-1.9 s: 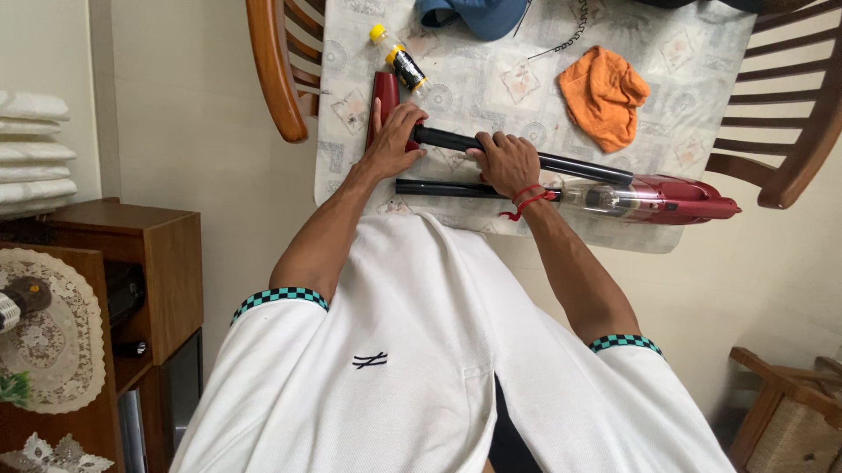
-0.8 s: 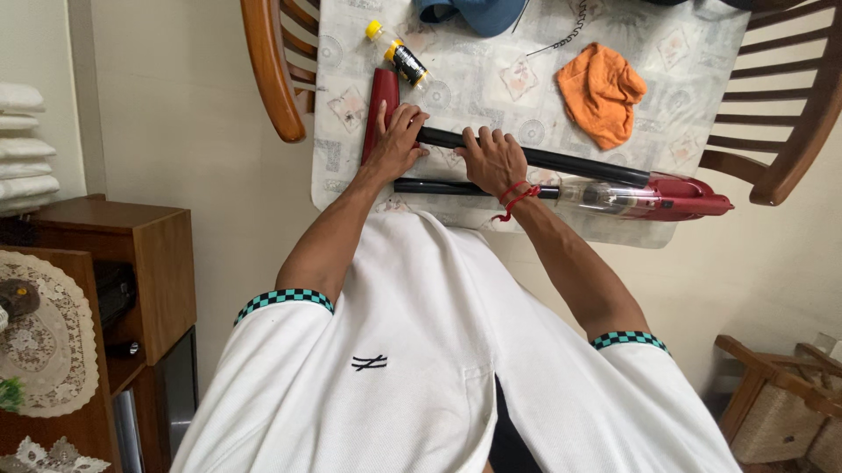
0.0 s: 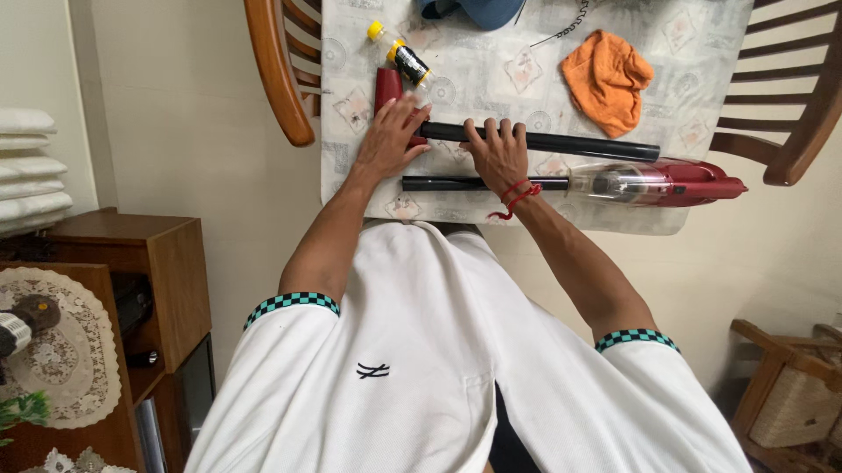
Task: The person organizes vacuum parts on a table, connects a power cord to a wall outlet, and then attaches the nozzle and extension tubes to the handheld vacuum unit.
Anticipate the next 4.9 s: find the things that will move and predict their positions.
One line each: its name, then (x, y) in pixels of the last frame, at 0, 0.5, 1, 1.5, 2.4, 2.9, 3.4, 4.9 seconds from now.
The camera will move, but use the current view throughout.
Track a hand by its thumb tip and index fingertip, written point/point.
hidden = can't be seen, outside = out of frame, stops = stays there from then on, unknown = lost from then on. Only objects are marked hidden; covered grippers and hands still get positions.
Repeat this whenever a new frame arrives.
red vacuum floor nozzle: (389, 105) (388, 99) (388, 93) (391, 101) (303, 83) (267, 70) (262, 66) (140, 217)
black extension tube: (539, 141) (532, 142) (535, 135) (529, 140) (477, 141) (452, 100) (449, 90) (293, 195)
left hand: (429, 152)/(429, 106) (428, 150)/(426, 105) (427, 147)/(425, 105) (428, 152)/(427, 105) (361, 146)/(353, 94) (339, 128)/(310, 68) (338, 122)/(310, 64) (280, 212)/(271, 185)
right hand: (462, 145)/(471, 123) (454, 147)/(473, 127) (448, 138)/(478, 134) (447, 139)/(462, 123) (383, 136)/(407, 121) (350, 115)/(384, 94) (346, 110)/(387, 95) (296, 205)/(317, 183)

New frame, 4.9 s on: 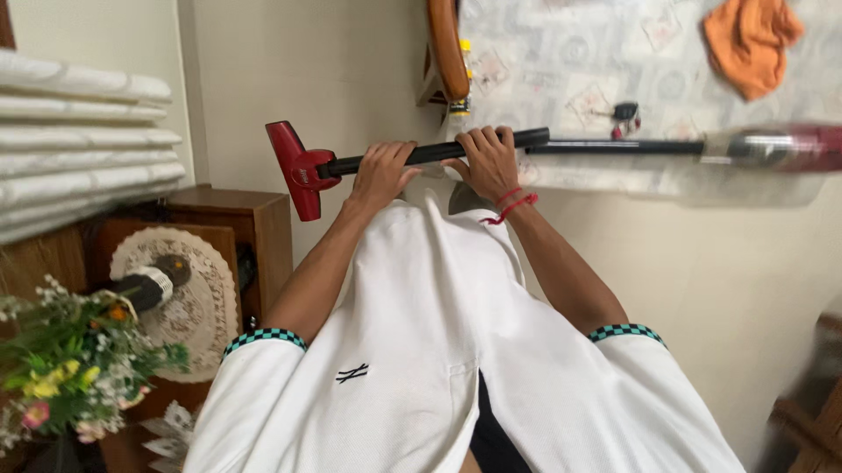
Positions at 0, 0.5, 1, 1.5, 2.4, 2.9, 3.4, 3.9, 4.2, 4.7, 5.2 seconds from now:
red vacuum floor nozzle: (300, 171) (293, 163) (300, 156) (303, 149) (320, 159) (321, 161) (328, 179) (335, 183) (330, 185) (326, 169) (329, 189)
black extension tube: (437, 152) (427, 153) (431, 153) (432, 148) (445, 157) (449, 156) (451, 169) (456, 173) (452, 175) (453, 164) (452, 174)
red handheld vacuum with clear canister: (759, 147) (759, 147) (759, 147) (759, 147) (767, 151) (779, 150) (779, 152) stops
left hand: (418, 171)/(414, 144) (412, 166)/(412, 144) (413, 165)/(414, 144) (416, 159)/(418, 139) (438, 170)/(434, 150) (491, 179)/(467, 148) (512, 179)/(492, 157) (531, 185)/(503, 164) (517, 179)/(504, 170) (516, 161)/(511, 159) (511, 177)/(507, 171)
right hand: (443, 161)/(463, 139) (442, 163)/(452, 142) (449, 163)/(455, 142) (452, 159)/(458, 137) (551, 167)/(552, 145) (557, 164)/(567, 143) (560, 173)/(570, 155) (555, 183)/(576, 161) (553, 183)/(578, 163) (553, 180)/(586, 167) (573, 163)/(578, 163)

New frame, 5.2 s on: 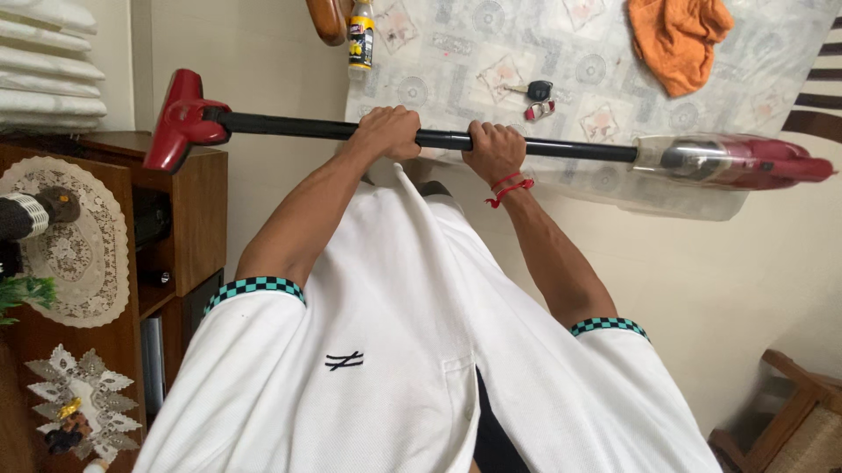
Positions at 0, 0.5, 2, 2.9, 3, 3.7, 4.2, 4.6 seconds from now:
red vacuum floor nozzle: (183, 121) (172, 90) (185, 94) (193, 121) (191, 117) (207, 90) stops
black extension tube: (339, 130) (335, 112) (342, 117) (343, 135) (341, 132) (351, 113) stops
red handheld vacuum with clear canister: (693, 159) (692, 147) (695, 162) (694, 157) (692, 155) (686, 152) (676, 150) (678, 150)
left hand: (405, 144)/(404, 137) (411, 124)/(409, 123) (438, 148)/(406, 125) (436, 159)/(395, 139) (435, 158)/(394, 139) (419, 139)/(404, 116) (414, 138)/(407, 114) (423, 140)/(405, 114)
right hand: (472, 136)/(476, 136) (473, 135)/(476, 133) (450, 139)/(479, 136) (464, 120)/(473, 147) (465, 119)/(473, 148) (458, 135)/(473, 123) (463, 139)/(472, 120) (467, 138)/(474, 120)

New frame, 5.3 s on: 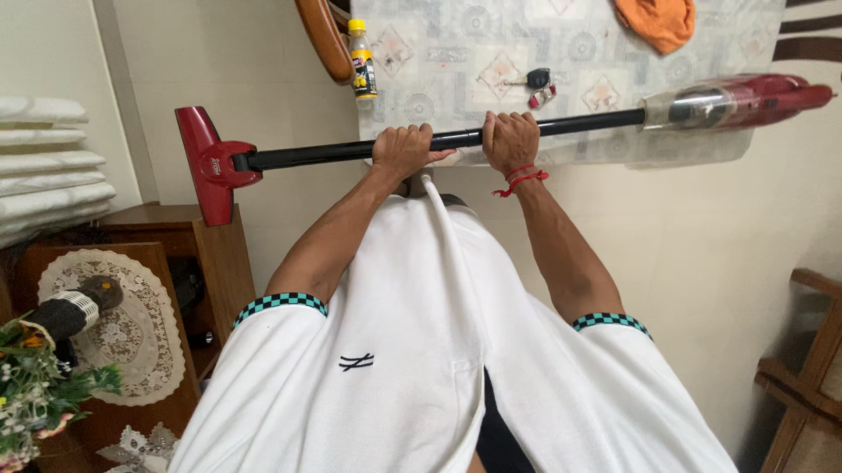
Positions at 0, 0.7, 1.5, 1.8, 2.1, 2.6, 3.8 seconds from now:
red vacuum floor nozzle: (214, 166) (200, 143) (184, 142) (198, 160) (197, 174) (211, 138) (235, 140)
black extension tube: (360, 150) (352, 133) (343, 129) (351, 142) (348, 149) (351, 132) (380, 133)
left hand: (452, 154)/(415, 145) (447, 144)/(416, 127) (443, 143)/(410, 127) (448, 149)/(411, 136) (450, 152)/(407, 149) (432, 144)/(410, 122) (488, 148)/(497, 103)
right hand: (488, 113)/(492, 134) (475, 119)/(482, 120) (478, 99)/(487, 123) (481, 106)/(485, 129) (480, 109)/(480, 127) (460, 133)/(468, 116) (526, 114)/(536, 91)

